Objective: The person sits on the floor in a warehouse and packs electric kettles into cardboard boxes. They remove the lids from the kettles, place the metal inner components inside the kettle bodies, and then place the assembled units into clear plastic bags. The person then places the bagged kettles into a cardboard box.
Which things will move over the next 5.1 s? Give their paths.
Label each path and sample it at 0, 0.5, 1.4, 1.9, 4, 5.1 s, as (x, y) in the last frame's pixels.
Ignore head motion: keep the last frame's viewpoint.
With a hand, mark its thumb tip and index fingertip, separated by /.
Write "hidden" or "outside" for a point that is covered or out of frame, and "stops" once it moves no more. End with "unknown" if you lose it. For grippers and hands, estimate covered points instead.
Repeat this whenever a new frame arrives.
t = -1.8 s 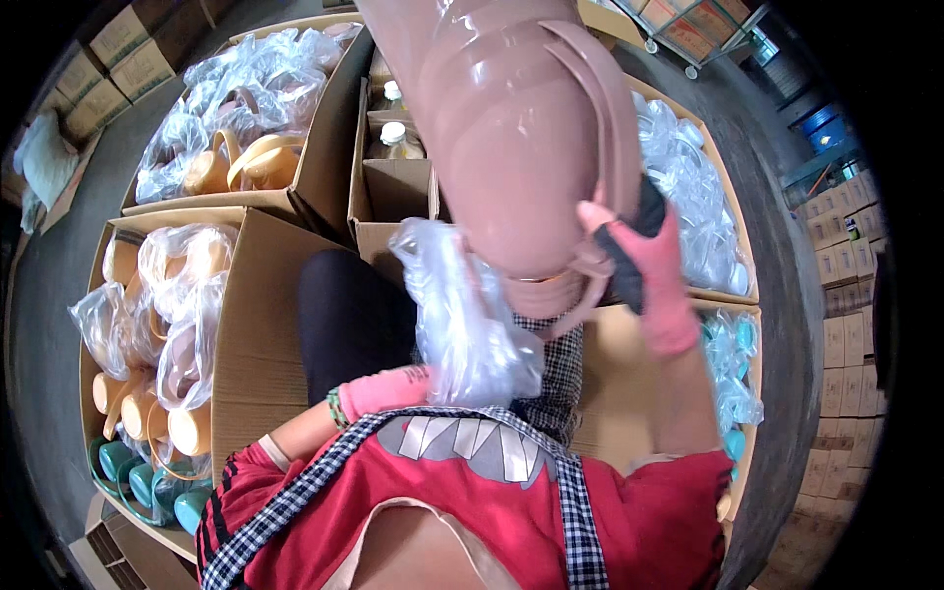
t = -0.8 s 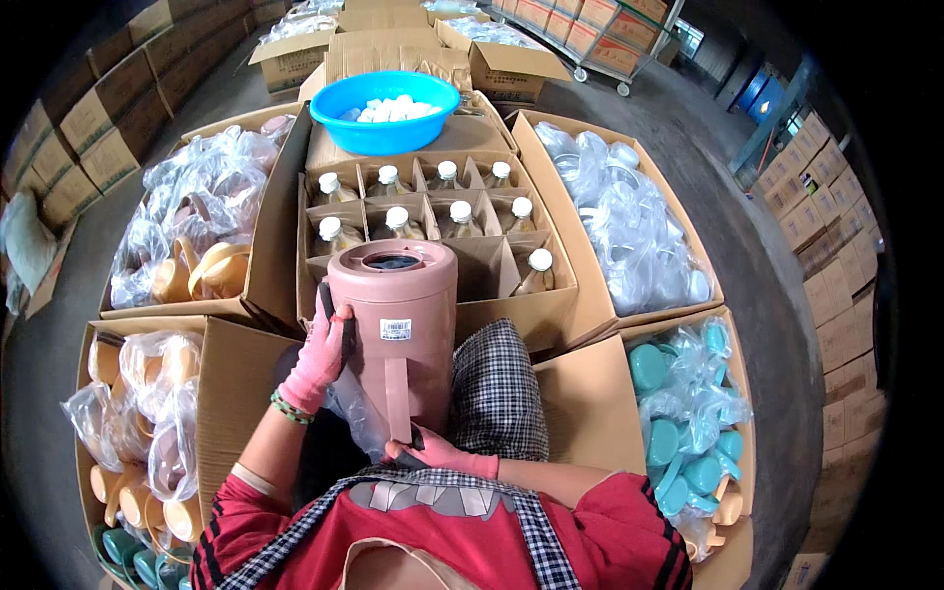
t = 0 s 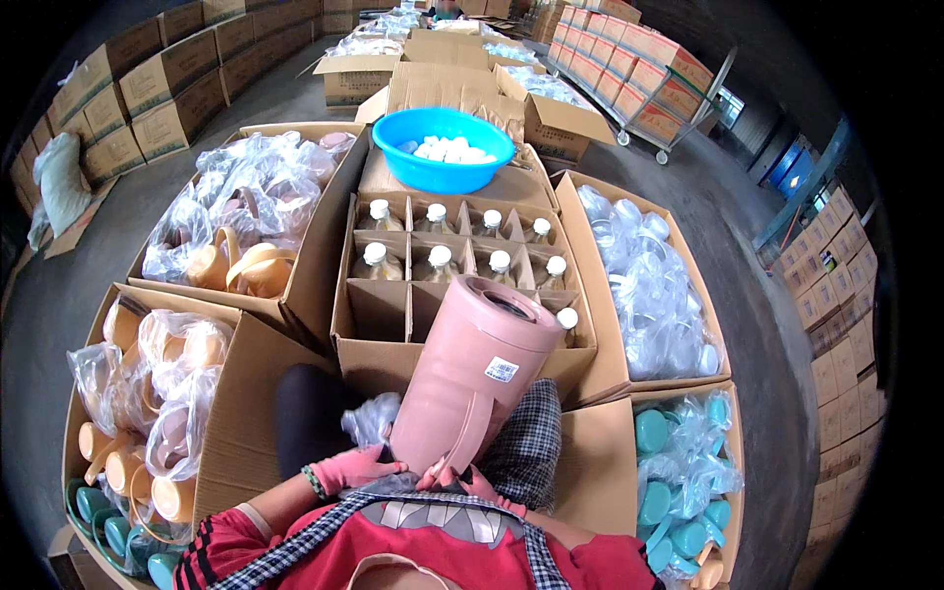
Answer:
pink thermos body: (469, 383) (429, 380) (440, 388) (431, 388) (430, 380) (430, 380)
pink round base cap: (507, 307) (439, 303) (457, 309) (448, 303) (346, 269) (312, 246)
silver vacuum flask liner: (565, 327) (565, 327) (565, 327) (565, 327) (556, 345) (516, 205)
left hand: (404, 470)/(383, 452) (352, 301)/(350, 290) (460, 370)/(459, 322) (438, 330)/(421, 287) (316, 290)/(326, 280) (367, 236)/(391, 228)
right hand: (444, 470)/(432, 479) (452, 433)/(454, 413) (532, 296)/(507, 297) (509, 297)/(499, 284) (554, 325)/(568, 313) (638, 254)/(627, 254)

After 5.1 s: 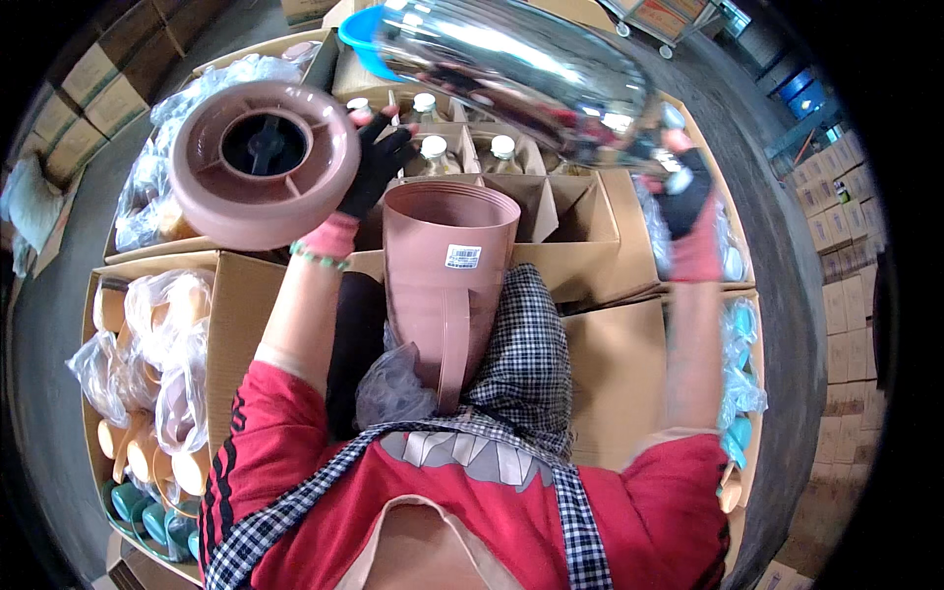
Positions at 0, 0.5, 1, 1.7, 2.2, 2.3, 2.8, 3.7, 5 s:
pink thermos body: (447, 288) (447, 288) (447, 288) (447, 288) (436, 290) (440, 293) (439, 291) (442, 296) (424, 303)
pink round base cap: (265, 159) (240, 176) (295, 229) (311, 180) (433, 192) (441, 192) (438, 193) (439, 204) (421, 220)
silver vacuum flask liner: (516, 74) (389, 109) (426, 174) (434, 231) hidden hidden hidden hidden hidden
left hand: (333, 132)/(362, 116) (257, 145)/(281, 134) (321, 177)/(352, 171) (320, 164)/(315, 145) (397, 226)/(373, 163) (414, 230)/(389, 177) (408, 226)/(393, 180) (378, 186)/(388, 170) (366, 193)/(377, 191)
right hand: (676, 133)/(661, 132) (486, 144)/(457, 158) (473, 204)/(466, 145) (430, 146)/(430, 170) (507, 149)/(462, 166) (505, 147)/(460, 165) (496, 164)/(467, 173) (526, 167)/(512, 162) (499, 194)/(479, 195)

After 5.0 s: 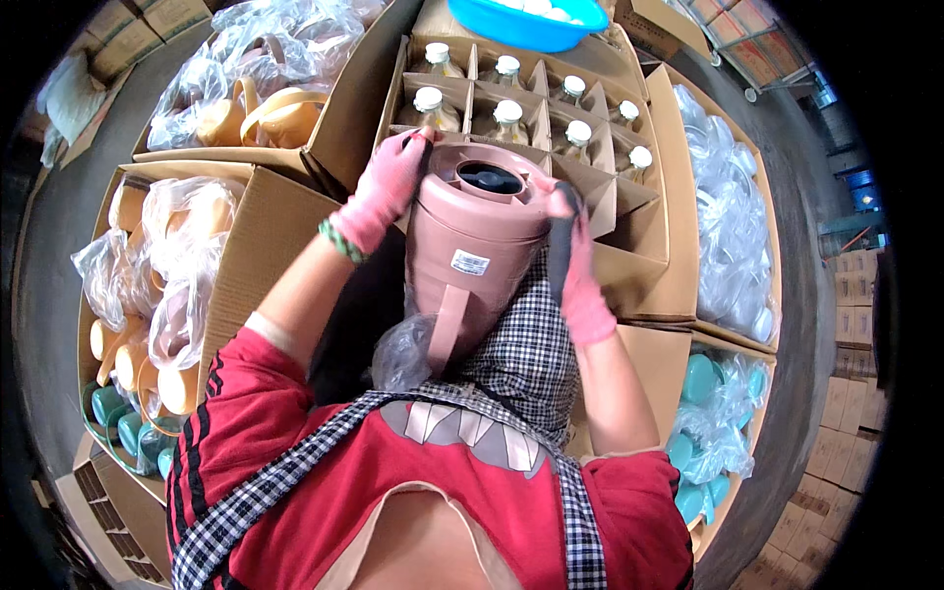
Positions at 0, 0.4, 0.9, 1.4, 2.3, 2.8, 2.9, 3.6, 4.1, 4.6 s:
pink thermos body: (466, 268) (474, 280) (480, 328) (484, 318) (479, 294) (483, 306) (467, 283) (463, 294) (454, 302) (470, 287)
pink round base cap: (488, 184) (499, 196) (513, 203) (504, 198) (511, 206) (499, 208) (489, 206) (500, 244) (500, 258) (505, 238)
left hand: (440, 140)/(450, 142) (475, 183)/(476, 174) (549, 230)/(532, 209) (555, 231)/(536, 213) (511, 223)/(500, 208) (531, 230)/(513, 216) (491, 208)/(487, 200) (470, 163)/(503, 186) (488, 177)/(493, 200) (479, 166)/(496, 189)
right hand: (576, 184)/(554, 178) (575, 166)/(542, 171) (574, 153)/(537, 161) (547, 161)/(521, 164) (577, 162)/(539, 171) (560, 170)/(537, 175) (544, 188)/(524, 188) (546, 252)/(529, 234) (486, 228)/(515, 242) (499, 348)/(494, 347)

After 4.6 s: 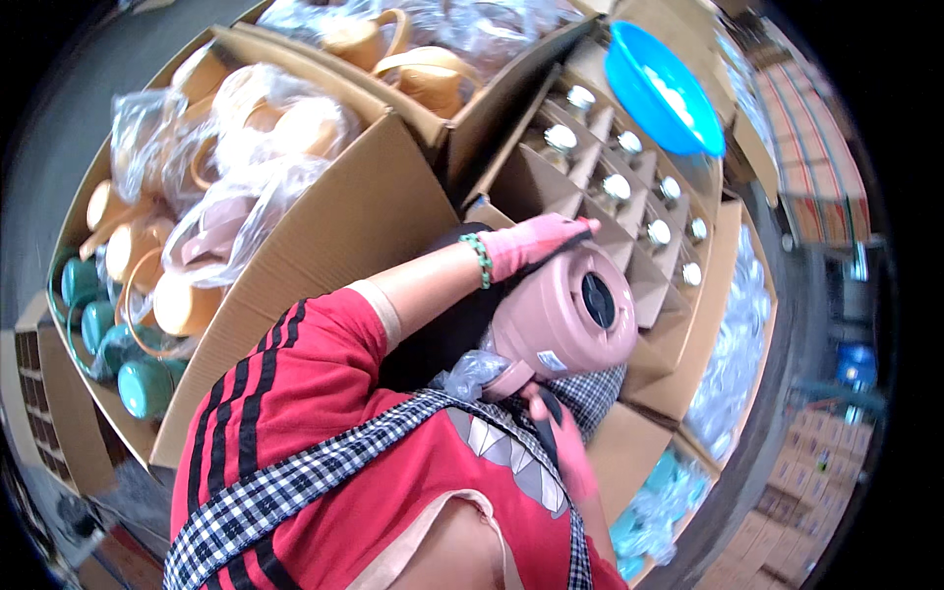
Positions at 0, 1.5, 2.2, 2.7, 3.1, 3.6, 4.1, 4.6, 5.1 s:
pink thermos body: (538, 327) (582, 309) (641, 349) (641, 349) (641, 349) (591, 312) (647, 359) (652, 323) (659, 341)
pink round base cap: (593, 302) (649, 248) (681, 274) (681, 274) (681, 274) (654, 244) hidden hidden hidden
clear plastic bag: (472, 375) outside (623, 323) (630, 134) (654, 226) (591, 259) (663, 290) (663, 280) (656, 291)
right hand: (544, 392)/(530, 385) (578, 364)/(564, 370) (644, 367)/(658, 315) (640, 250)/(651, 232) (637, 335)/(641, 325) (534, 377)/(545, 360) (732, 395)/(747, 359) (633, 419)/(672, 396) (618, 394)/(650, 370)

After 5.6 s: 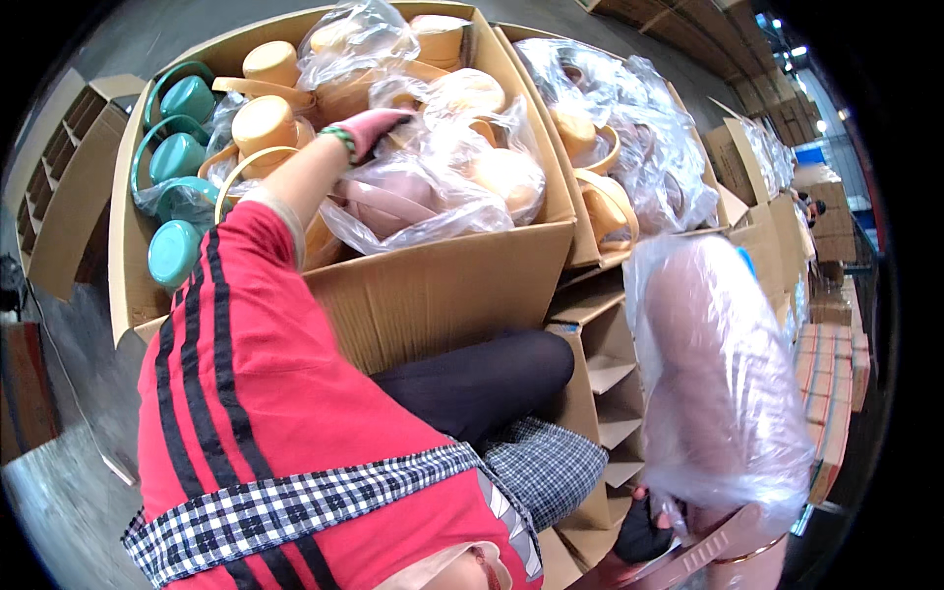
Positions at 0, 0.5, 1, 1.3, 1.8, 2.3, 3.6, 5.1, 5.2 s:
pink thermos body: (723, 406) (474, 42) (351, 134) (346, 123) (364, 117) stops
clear plastic bag: (715, 369) (403, 44) (391, 126) (395, 122) (325, 154) hidden hidden hidden hidden
orange thermos: (347, 47) (347, 47) (347, 47) (347, 47) (347, 47) (342, 37) (747, 455) (637, 486) (637, 495)
clear plastic bag: (357, 40) (357, 40) (357, 40) (357, 40) (357, 40) (343, 22) (724, 455) (535, 516) (538, 525)
left hand: (415, 109)/(420, 124) (519, 183)/(523, 158) (492, 169)/(496, 130) (525, 214)/(531, 174) (495, 157)/(474, 136) (370, 65)/(348, 61) (790, 465)/(824, 470) (531, 481)/(591, 412) (531, 486)/(593, 417)
right hand: (637, 506)/(671, 483) (575, 126)/(558, 122) (412, 153)/(417, 136) (427, 151)/(440, 131) (640, 341)/(652, 323) (606, 486)/(602, 485) (641, 466)/(671, 466) (634, 572)/(652, 528) (640, 589)/(665, 543)

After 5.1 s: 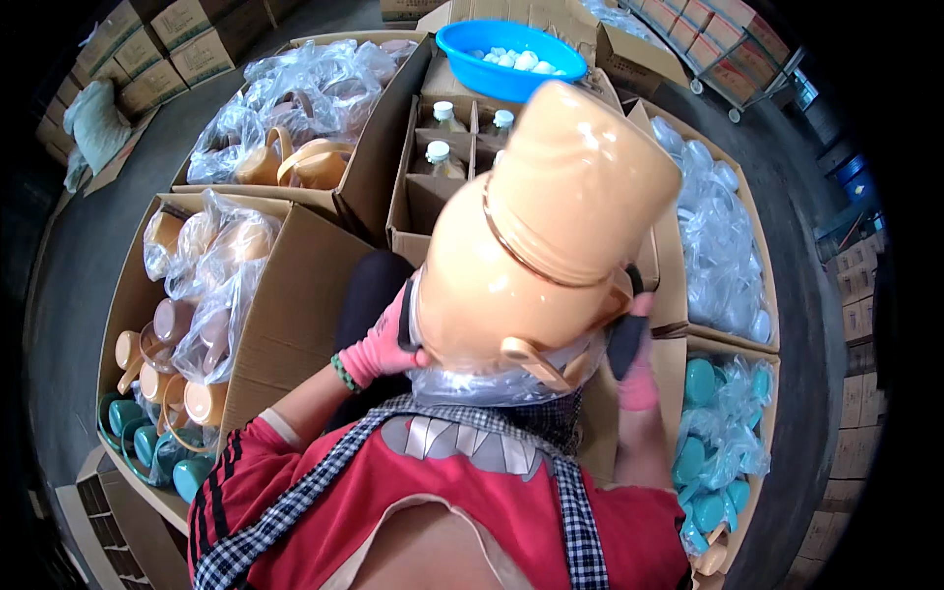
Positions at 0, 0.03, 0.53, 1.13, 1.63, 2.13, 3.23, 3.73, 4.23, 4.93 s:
orange thermos: (531, 251) (534, 256) (560, 319) (551, 289) (563, 334) (574, 288) (575, 392) (532, 298) (580, 180) (459, 268)
clear plastic bag: (487, 381) (489, 385) (439, 317) (444, 336) (432, 304) (434, 293) (485, 297) (455, 228) (427, 268) (415, 378)
left hand: (432, 365)/(431, 266) (435, 369)/(436, 267) (435, 388)/(432, 286) (447, 383)/(437, 282) (449, 400)/(432, 303) (497, 374)/(521, 230) (457, 361)/(488, 274) (322, 161)/(334, 159) (437, 394)/(449, 376) (371, 155)/(386, 161)
right hand: (661, 302)/(634, 247) (688, 306)/(660, 240) (666, 381)/(691, 205) (744, 280)/(732, 229) (716, 302)/(683, 317) (736, 235)/(712, 207) (620, 382)/(624, 341) (618, 329)/(632, 266) (603, 266)/(601, 246) (509, 365)/(499, 346)

